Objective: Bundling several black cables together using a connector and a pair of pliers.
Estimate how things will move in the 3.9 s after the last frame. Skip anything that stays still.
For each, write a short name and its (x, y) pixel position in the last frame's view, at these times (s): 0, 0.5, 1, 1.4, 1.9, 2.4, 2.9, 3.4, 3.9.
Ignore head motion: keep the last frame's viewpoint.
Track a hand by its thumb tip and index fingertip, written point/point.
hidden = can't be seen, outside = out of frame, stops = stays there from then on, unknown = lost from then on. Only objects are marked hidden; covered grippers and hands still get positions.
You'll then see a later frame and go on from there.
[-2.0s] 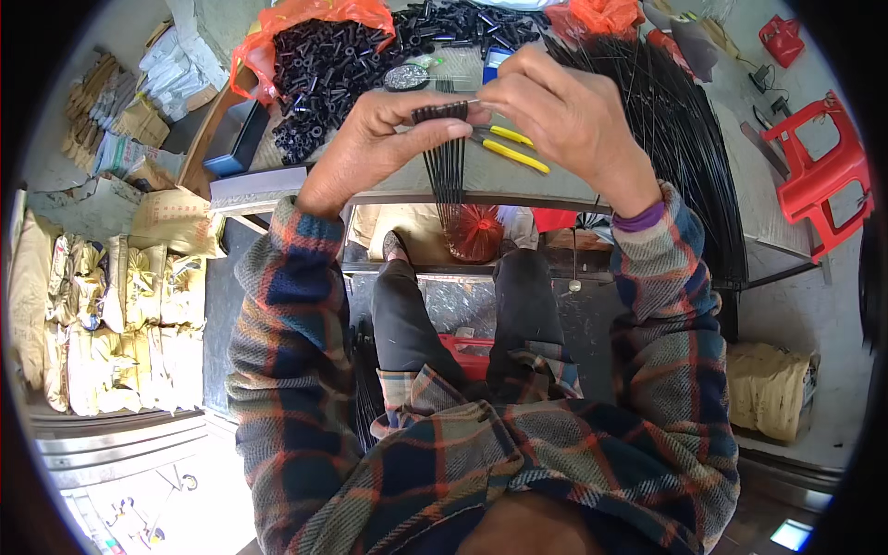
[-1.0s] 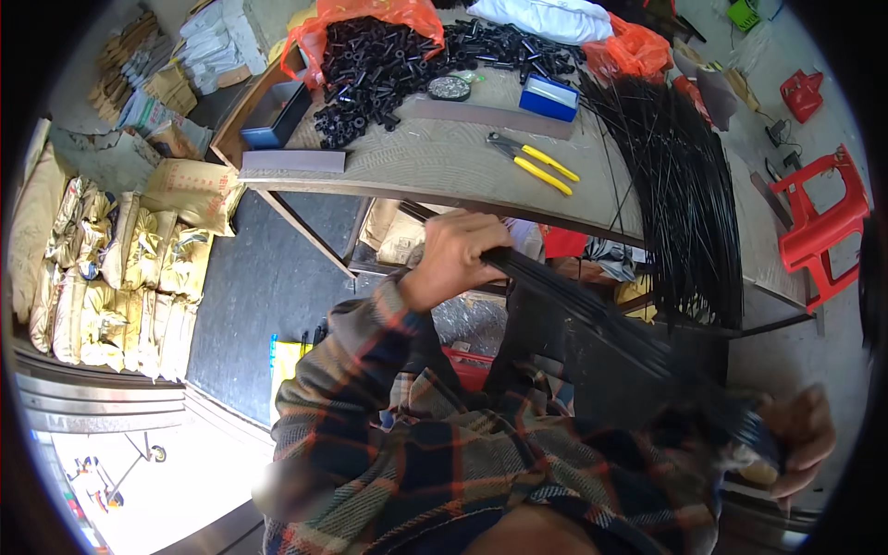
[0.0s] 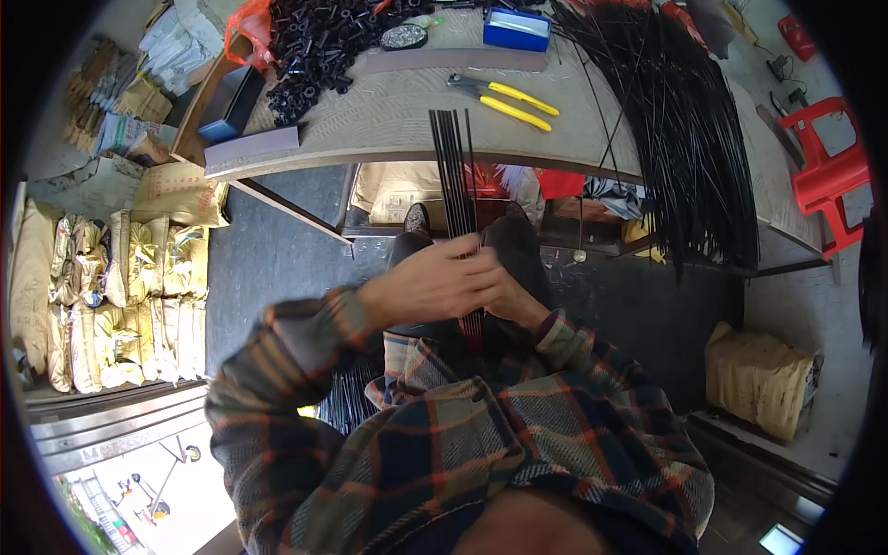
bundle of thin black rods threaded with wire: (462, 236) (438, 264) (437, 285) (434, 263) (436, 281) (439, 281) (443, 282) (453, 322) (455, 329)
short black flanged connector: hidden hidden hidden (346, 90) (346, 90) (346, 90) (346, 90) (328, 105) (463, 144)
left hand: (468, 289)/(478, 280) (412, 269)/(466, 251) (429, 224)/(446, 226) (433, 212)/(451, 221) (433, 215)/(449, 222) (438, 212)/(452, 220) (444, 211)/(457, 221) (446, 225)/(456, 238) (421, 217)/(440, 222)
right hand: (463, 290)/(458, 282) (469, 186)/(435, 149) outside (426, 5)/(425, 3) (444, 16)/(460, 8) (373, 26)/(366, 27) (342, 84)/(355, 78) (326, 112)/(329, 103) (456, 155)/(474, 144)

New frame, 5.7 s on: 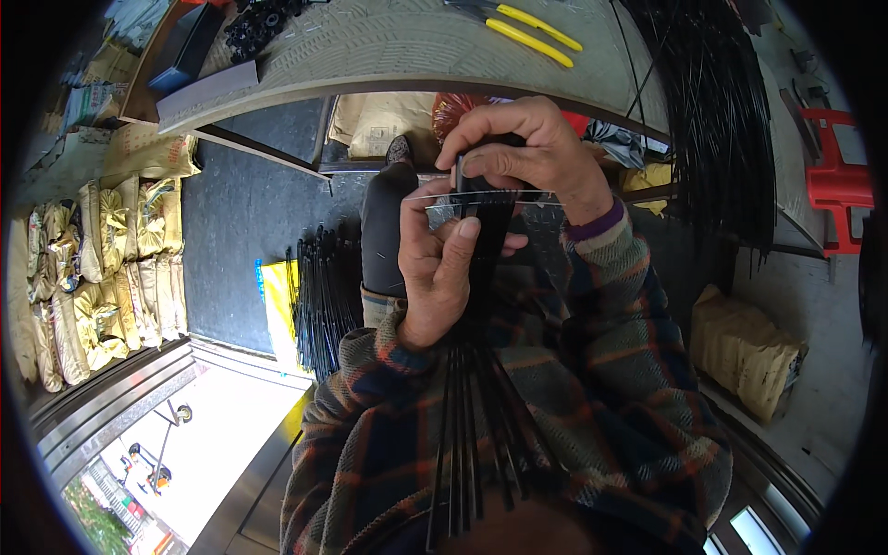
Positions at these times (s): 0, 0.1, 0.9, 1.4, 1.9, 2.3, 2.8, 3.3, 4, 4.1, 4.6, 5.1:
bundle of thin black rods threaded with wire: (475, 319) (469, 317) (455, 307) (455, 314) (457, 314) (460, 319) (456, 322) (455, 332) (439, 326) stops
short black flanged connector: (461, 180) (452, 179) (414, 164) (411, 172) (403, 185) (402, 187) (408, 193) (407, 205) (432, 190) (432, 185) (419, 178) (413, 183)
long black plastic sleeve connector: (508, 140) (511, 146) (526, 176) (495, 204) (486, 229) (485, 226) (479, 226) (473, 232) (429, 155) (408, 136) (404, 127) (399, 137)
left hand: (467, 222)/(451, 194) (460, 216)/(449, 185) (434, 199)/(421, 175) (425, 208)/(409, 183) (410, 218)/(404, 197) (395, 214)/(403, 192) (397, 215)/(408, 188) (395, 223)/(409, 200) (429, 217)/(431, 190) (431, 220)/(430, 198) (425, 211)/(420, 178) (420, 205)/(408, 171)
right hand: (463, 169)/(444, 160) (454, 145)/(428, 140) (486, 167)/(477, 154) (439, 216)/(441, 203) (428, 226)/(431, 205) (434, 230)/(433, 215) (427, 237)/(428, 230) (421, 246)/(420, 240) (394, 98)/(412, 139) (375, 145)/(370, 133) (390, 160)/(376, 116) (380, 157)/(391, 112)

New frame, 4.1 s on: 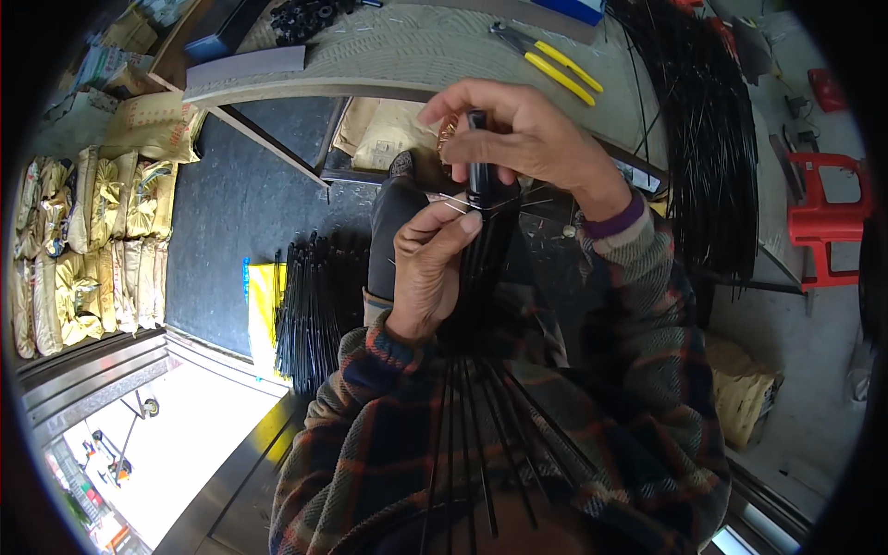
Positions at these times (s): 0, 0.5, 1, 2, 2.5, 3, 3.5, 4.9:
bundle of thin black rods threaded with wire: (472, 322) (466, 321) (466, 318) (468, 327) (478, 327) (475, 325) (391, 196) (370, 264)
short black flanged connector: (479, 189) (467, 182) (460, 185) (404, 203) (399, 205) (406, 203) hidden hidden
long black plastic sleeve connector: (477, 139) (468, 132) (458, 140) (389, 160) (381, 163) (384, 160) (386, 120) (323, 197)
left hand: (471, 221)/(473, 201) (467, 212)/(463, 183) (462, 207)/(451, 174) (386, 219)/(406, 188) (386, 220)/(411, 186) (381, 213)/(413, 177) (417, 187)/(376, 140) (353, 240)/(334, 208)
right hand: (453, 139)/(438, 130) (451, 158)/(441, 117) (437, 155)/(455, 116) (430, 226)/(433, 200) (427, 232)/(427, 227) (430, 222)/(417, 219) (425, 189)/(429, 170) (382, 238)/(385, 226)

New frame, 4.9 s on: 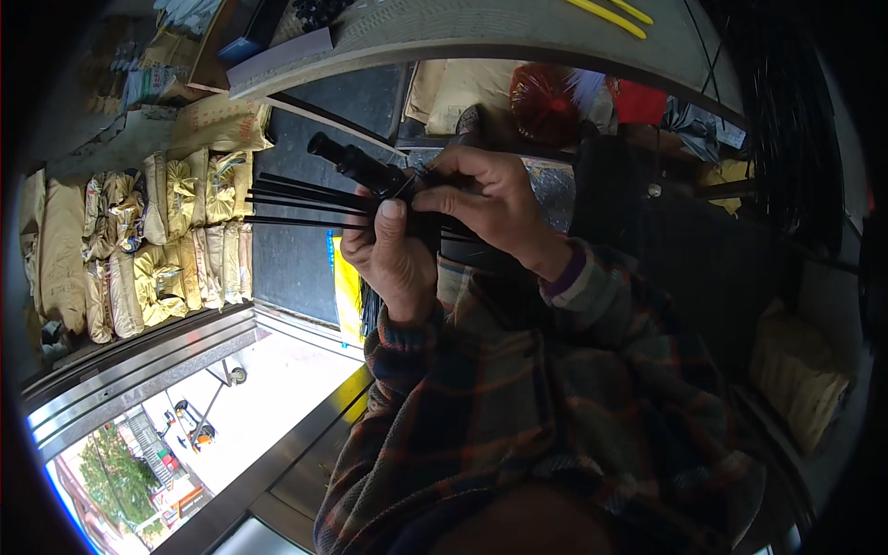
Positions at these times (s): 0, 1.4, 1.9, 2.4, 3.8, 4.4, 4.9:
bundle of thin black rods threaded with wire: (409, 226) (396, 198) (362, 181) (372, 183) (381, 213) (389, 219) (371, 228)
long black plastic sleeve connector: (355, 165) (369, 100) (325, 103) (324, 98) (330, 118) (337, 121) (333, 145)
left hand: (388, 204)/(370, 174) (384, 169)/(366, 129) (350, 154)/(334, 127) (353, 148)/(341, 134) (365, 170)/(326, 146) (370, 188)/(349, 155) (353, 202)/(336, 176)
right hand: (420, 199)/(423, 186) (405, 172)/(413, 138) (366, 152)/(371, 123) (372, 140)/(368, 121) (389, 157)/(366, 124) (385, 168)/(373, 125) (369, 196)/(358, 146)

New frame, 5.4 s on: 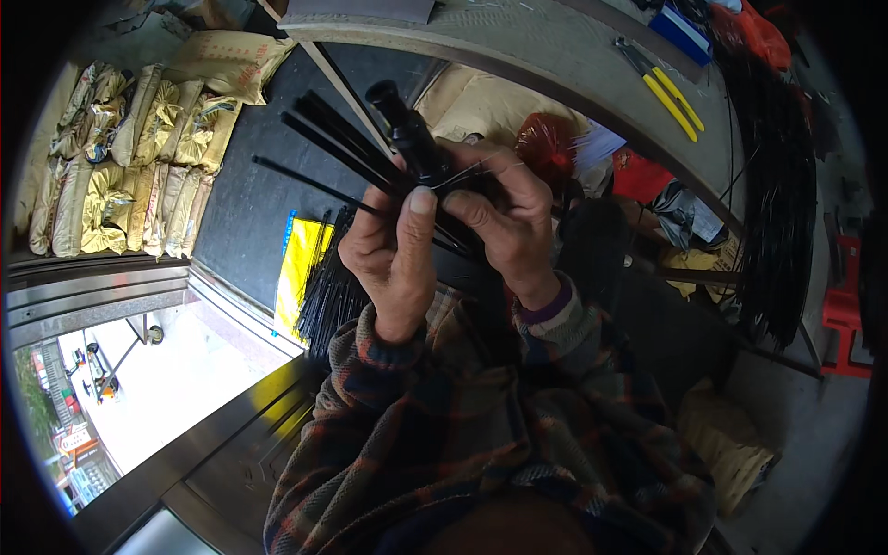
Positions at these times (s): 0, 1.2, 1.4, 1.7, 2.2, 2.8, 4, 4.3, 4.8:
bundle of thin black rods threaded with wire: (437, 222) (419, 259) (404, 258) (392, 249) (380, 249) (382, 257) (384, 264) (385, 263) (395, 267)
long black plastic sleeve connector: (408, 132) (370, 161) (363, 169) (331, 171) (320, 182) (323, 189) (325, 193) (323, 194) (329, 201)
left hand: (422, 199)/(405, 159) (393, 227)/(378, 184) (402, 241)/(376, 190) (361, 224)/(365, 188) (333, 228)/(352, 189) (349, 231)/(350, 202) (363, 235)/(353, 212) (355, 237)/(348, 210) (364, 242)/(372, 201)
right hand: (446, 199)/(448, 148) (423, 223)/(437, 172) (414, 231)/(430, 178) (409, 245)/(419, 205) (407, 240)/(406, 222) (405, 239)/(413, 222) (406, 244)/(415, 224) (399, 245)/(406, 229) (403, 246)/(413, 225)

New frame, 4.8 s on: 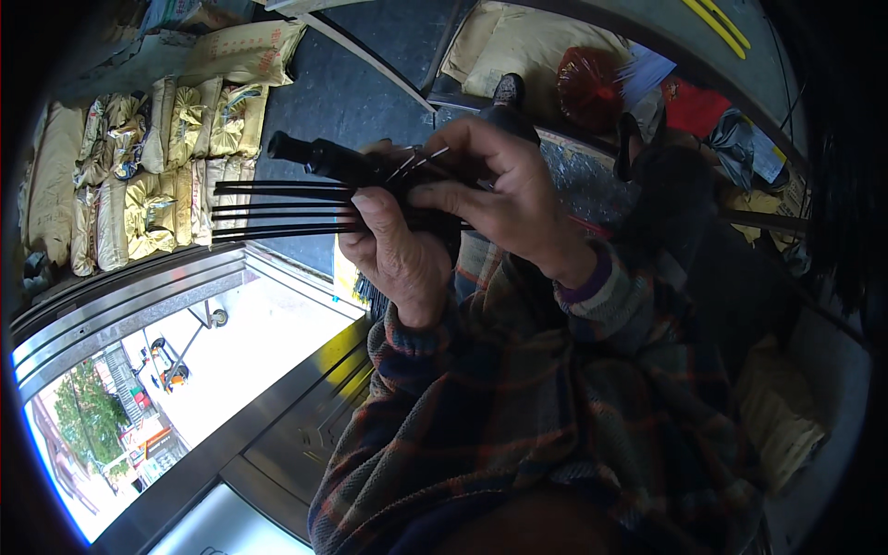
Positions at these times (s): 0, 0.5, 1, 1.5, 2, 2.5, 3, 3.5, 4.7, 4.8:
bundle of thin black rods threaded with wire: (409, 218) (415, 215) (415, 211) (428, 211) (432, 219) (461, 188) (473, 208) (476, 209) (473, 201) (473, 201)
long black plastic sleeve connector: (322, 158) (334, 157) (339, 151) (345, 165) (359, 181) (456, 135) (482, 160) (463, 167) (431, 151) (429, 151)
left hand: (364, 195)/(374, 150) (360, 192)/(380, 150) (357, 194)/(395, 147) (376, 205)/(416, 155) (390, 228)/(445, 168) (494, 181)/(490, 137) (528, 190)/(511, 149) (531, 196)/(519, 156) (503, 184)/(499, 143) (500, 183)/(496, 142)
right hand: (417, 193)/(426, 168) (433, 192)/(435, 180) (441, 199)/(440, 181) (452, 198)/(458, 181) (451, 211)/(465, 181) (510, 176)/(519, 157) (534, 163)/(532, 164) (524, 167)/(529, 173) (506, 162)/(514, 164) (505, 164)/(513, 165)

